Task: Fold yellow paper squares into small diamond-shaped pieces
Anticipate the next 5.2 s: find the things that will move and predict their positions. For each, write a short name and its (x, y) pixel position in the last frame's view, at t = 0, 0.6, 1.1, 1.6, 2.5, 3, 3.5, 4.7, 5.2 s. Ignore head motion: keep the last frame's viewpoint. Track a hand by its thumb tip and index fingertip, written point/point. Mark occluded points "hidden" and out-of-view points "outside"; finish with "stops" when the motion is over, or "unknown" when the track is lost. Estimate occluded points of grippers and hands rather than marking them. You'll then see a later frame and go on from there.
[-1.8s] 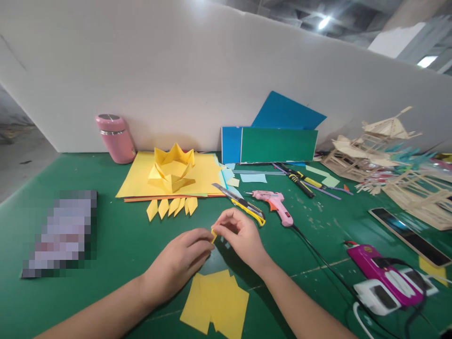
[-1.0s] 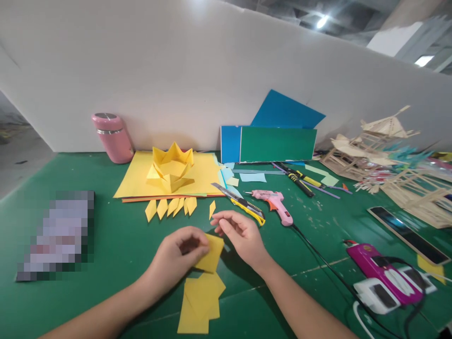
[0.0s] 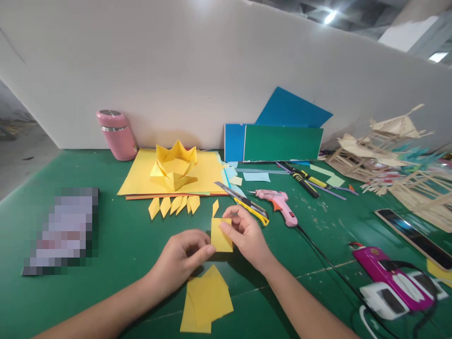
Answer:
small yellow paper square: (222, 235) (209, 230) (209, 230) (209, 232) (207, 235) (209, 234) (211, 236) (210, 239) (210, 241)
left hand: (218, 250)/(202, 263) (205, 232)/(203, 228) (207, 236)/(203, 236) (206, 236)/(203, 227) (207, 235)/(203, 232) (205, 235)/(206, 236) (204, 238)/(206, 240) (205, 242)/(209, 254) (204, 243)/(208, 249)
right hand: (219, 224)/(224, 221) (215, 234)/(208, 231) (213, 233)/(219, 233) (213, 232)/(223, 233) (212, 234)/(213, 234) (213, 233)/(214, 235) (213, 235)/(212, 235) (215, 240)/(211, 222) (223, 231)/(219, 220)

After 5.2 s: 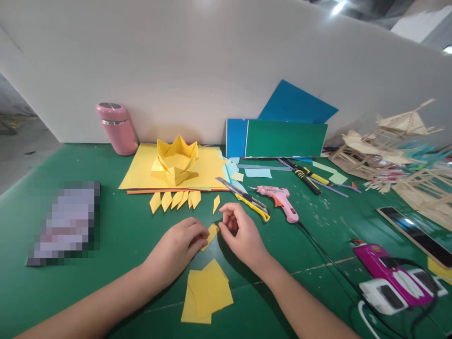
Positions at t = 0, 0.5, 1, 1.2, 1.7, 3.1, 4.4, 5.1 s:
left hand: (204, 237)/(208, 243) (202, 237)/(208, 248) (203, 235)/(204, 230) (203, 233)/(204, 227) (203, 231)/(204, 226) (202, 230)/(210, 235) (198, 238)/(208, 232) (193, 240)/(207, 231)
right hand: (223, 225)/(220, 214) (211, 241)/(210, 224) (207, 240)/(205, 212) (210, 236)/(204, 219) (213, 230)/(206, 226) (204, 241)/(206, 242) (208, 237)/(208, 241) (209, 243)/(205, 246)

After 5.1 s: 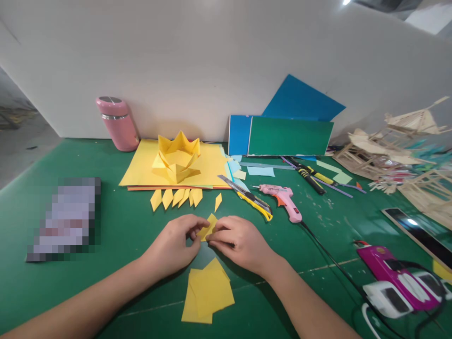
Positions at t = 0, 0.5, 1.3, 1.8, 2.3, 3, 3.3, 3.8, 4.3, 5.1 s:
small yellow paper square: (208, 228) (207, 228) (207, 228) (208, 228) (214, 237) (216, 244) (217, 244) (217, 246) (217, 247) (220, 247)
left hand: (194, 239)/(208, 229) (198, 236)/(207, 229) (198, 236)/(208, 229) (199, 236)/(208, 229) (196, 230)/(207, 234) (188, 254)/(211, 245) (188, 256)/(213, 243) (192, 254)/(211, 245) (196, 253)/(210, 248) (195, 256)/(213, 250)
right hand: (210, 241)/(206, 244) (209, 241)/(205, 245) (209, 242)/(207, 246) (212, 243)/(211, 250) (218, 230)/(206, 219) (213, 229)/(207, 225) (214, 230)/(210, 226) (216, 231)/(210, 237) (215, 233)/(209, 238) (217, 230)/(215, 237)

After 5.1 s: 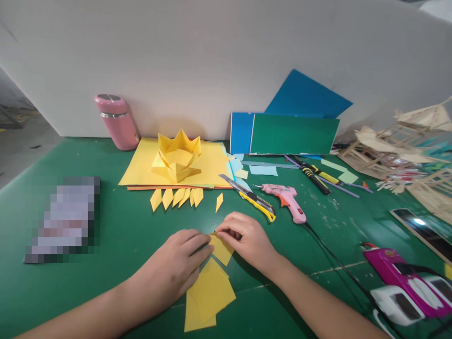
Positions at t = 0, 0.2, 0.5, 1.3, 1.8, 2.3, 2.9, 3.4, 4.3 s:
small yellow paper square: (222, 249) (222, 249) (222, 249) (222, 250) (221, 250) (220, 249) (220, 250) (221, 250) (212, 245)
left hand: (196, 258)/(214, 251) (193, 256)/(214, 248) (190, 257)/(215, 245) (190, 257)/(214, 248) (190, 256)/(215, 247) (196, 255)/(215, 248) (198, 249)/(211, 252) (201, 252)/(211, 252) (208, 233)/(207, 243)

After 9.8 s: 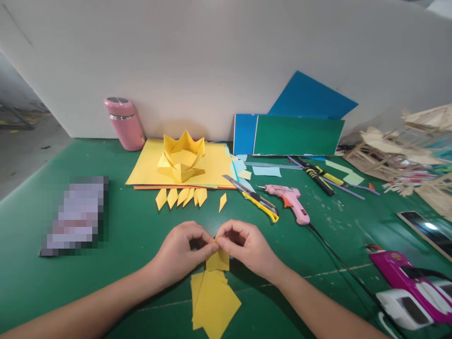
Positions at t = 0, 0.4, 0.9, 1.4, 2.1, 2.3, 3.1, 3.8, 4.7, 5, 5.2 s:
small yellow paper square: (218, 256) (216, 249) (219, 256) (225, 240) (226, 245) (226, 245) (225, 246) (224, 247) (221, 244) stops
left hand: (216, 243)/(212, 254) (214, 237)/(208, 251) (214, 235)/(209, 244) (207, 232)/(213, 230) (201, 246)/(218, 248) stops
right hand: (215, 240)/(220, 245) (215, 235)/(219, 242) (214, 238)/(220, 245) (224, 227)/(222, 233) (222, 231)/(223, 236) (222, 231)/(223, 238) (220, 237)/(220, 245) (223, 236)/(222, 247) (226, 239)/(231, 250) stops

